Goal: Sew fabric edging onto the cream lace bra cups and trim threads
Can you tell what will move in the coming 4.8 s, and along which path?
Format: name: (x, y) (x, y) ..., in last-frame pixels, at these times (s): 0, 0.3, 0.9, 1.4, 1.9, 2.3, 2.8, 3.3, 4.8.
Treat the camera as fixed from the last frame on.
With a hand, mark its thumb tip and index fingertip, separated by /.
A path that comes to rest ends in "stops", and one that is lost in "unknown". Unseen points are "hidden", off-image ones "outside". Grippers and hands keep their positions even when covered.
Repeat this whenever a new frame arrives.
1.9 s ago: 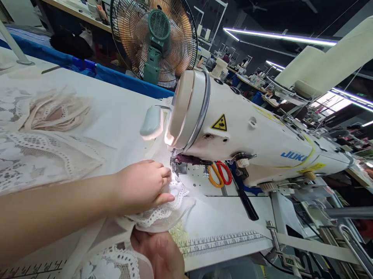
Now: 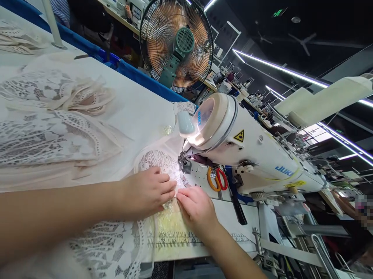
cream lace bra: (131, 221) (134, 208) (136, 187) (136, 179) (145, 181) (154, 189) (155, 193) (156, 191) (159, 178)
left hand: (163, 207)/(173, 198) (164, 193)/(173, 194) (162, 168)/(172, 176) (162, 154)/(169, 163) (167, 169)/(164, 173) (162, 162)/(165, 167) (157, 169)/(164, 169) (157, 165)/(169, 163) (153, 153)/(162, 141)
right hand: (179, 199)/(174, 196) (180, 197)/(174, 189) (178, 192)/(175, 182) (178, 192)/(174, 182) (171, 215)/(166, 193) (170, 202)/(161, 207) (176, 197)/(170, 187) (177, 193)/(172, 185) (181, 194)/(177, 175)

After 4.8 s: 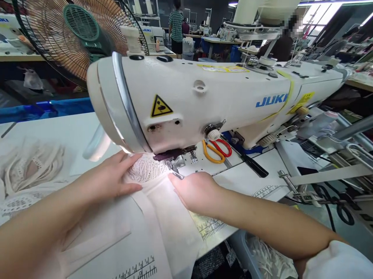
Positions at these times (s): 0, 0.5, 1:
left hand: (134, 175)/(138, 156) (137, 171)/(129, 163) (147, 173)/(156, 165)
right hand: (183, 194)/(172, 177) (188, 196)/(175, 181) (195, 206)/(187, 202)

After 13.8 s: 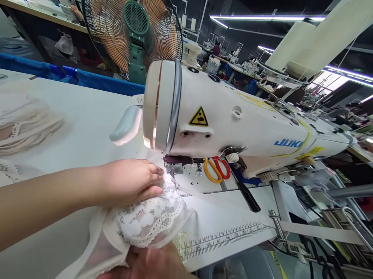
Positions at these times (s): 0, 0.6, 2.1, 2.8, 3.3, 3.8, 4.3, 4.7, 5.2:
cream lace bra: (143, 223) (135, 217) (111, 235) (111, 220) (112, 203) (109, 201) (95, 211) (87, 218) (130, 214)
left hand: (160, 188)/(160, 188) (161, 183)/(161, 178) (149, 237)/(166, 221) (152, 198)/(162, 196) (151, 169)/(163, 174) unknown
right hand: (108, 257)/(100, 243) (133, 234)/(128, 207) (174, 231)/(168, 218) (160, 207)/(171, 195) (159, 204)/(168, 190) (163, 205)/(168, 196) (132, 266)/(130, 226) outside/(133, 237) (154, 211)/(152, 219)

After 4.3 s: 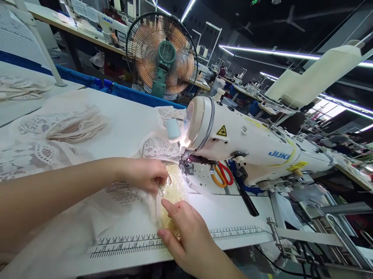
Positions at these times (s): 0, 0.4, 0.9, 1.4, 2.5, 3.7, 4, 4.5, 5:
cream lace bra: (133, 190) (128, 195) (156, 197) (161, 200) (167, 190) (165, 184) (166, 184) (170, 184) (171, 171)
left hand: (154, 187)/(159, 187) (149, 189)/(149, 187) (165, 167)/(162, 171) (156, 180)/(169, 175) (165, 169)/(168, 168) unknown
right hand: (162, 231)/(160, 203) (164, 243)/(161, 212) (174, 198)/(171, 204) (182, 193)/(176, 184) (194, 203)/(184, 192) (186, 194)/(181, 173) (189, 202)/(182, 179) (191, 208)/(185, 192) (201, 220)/(192, 221)

